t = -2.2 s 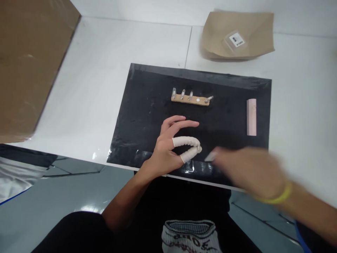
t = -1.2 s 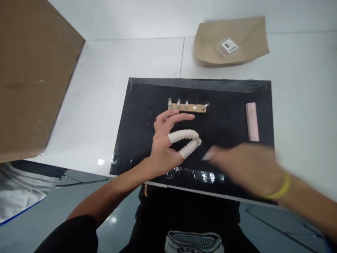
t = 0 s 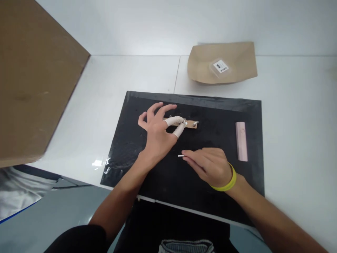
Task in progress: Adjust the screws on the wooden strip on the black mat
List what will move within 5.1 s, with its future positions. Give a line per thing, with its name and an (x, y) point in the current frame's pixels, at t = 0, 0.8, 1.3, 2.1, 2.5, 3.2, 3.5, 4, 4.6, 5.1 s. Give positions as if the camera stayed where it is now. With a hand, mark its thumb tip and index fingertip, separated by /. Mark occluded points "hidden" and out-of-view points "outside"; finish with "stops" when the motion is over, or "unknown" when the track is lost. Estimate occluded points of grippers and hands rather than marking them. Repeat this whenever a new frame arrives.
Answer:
left hand: (180, 122)/(182, 123) (184, 123)/(188, 122) (185, 122)/(187, 123) (186, 122)/(187, 123) (186, 121)/(186, 116) (181, 128)/(188, 115) (183, 123)/(188, 119) (182, 122)/(188, 117) (164, 141)/(164, 101) (150, 122)/(135, 99)

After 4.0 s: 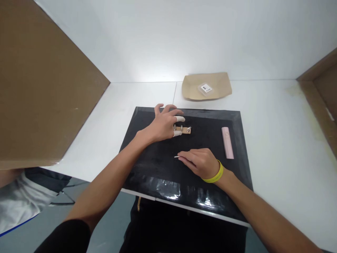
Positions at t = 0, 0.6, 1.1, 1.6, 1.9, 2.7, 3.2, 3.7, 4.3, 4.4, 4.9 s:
small thin nail file: (177, 157) (178, 161) (177, 161) (178, 160) hidden hidden (202, 142) (199, 143) (197, 143) stops
left hand: (179, 129)/(183, 125) (164, 144)/(164, 112) (154, 128)/(142, 111) (149, 123)/(137, 110) (148, 122)/(137, 110) (150, 127)/(144, 112) (137, 124)/(138, 114) (150, 128)/(143, 114) (154, 127)/(146, 112) (156, 128)/(149, 112) (173, 135)/(176, 126)
right hand: (180, 157)/(179, 156) (180, 159)/(180, 160) (180, 158)/(180, 160) (182, 157)/(175, 152) (185, 158)/(177, 155) (192, 154)/(181, 148) (205, 142)/(201, 139) (199, 143)/(197, 131) (198, 144)/(199, 135) stops

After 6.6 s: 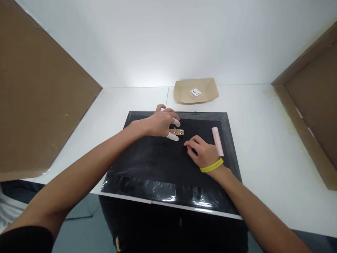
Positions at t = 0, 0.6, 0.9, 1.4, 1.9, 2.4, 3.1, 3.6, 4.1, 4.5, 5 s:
clear nail tip on metal peg: (181, 131) (181, 131) (181, 131) (181, 131) (181, 131) (181, 131) (168, 145) (158, 155) (156, 151) stops
left hand: (178, 138)/(177, 129) (174, 131)/(175, 132) (178, 134)/(178, 130) (179, 132)/(174, 132) (179, 136)/(181, 127) (179, 135)/(179, 130) (177, 132)/(181, 136) (156, 154)/(156, 158) (155, 151)/(153, 152) (154, 155)/(156, 149) (155, 153)/(157, 153)

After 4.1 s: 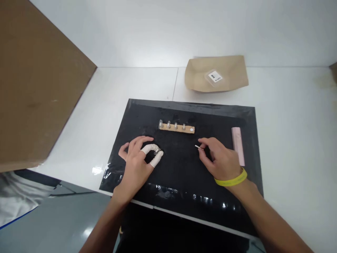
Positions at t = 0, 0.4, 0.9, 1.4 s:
right hand: (202, 148)/(198, 141) (201, 148)/(198, 142) (203, 147)/(199, 141) (205, 148)/(202, 147)

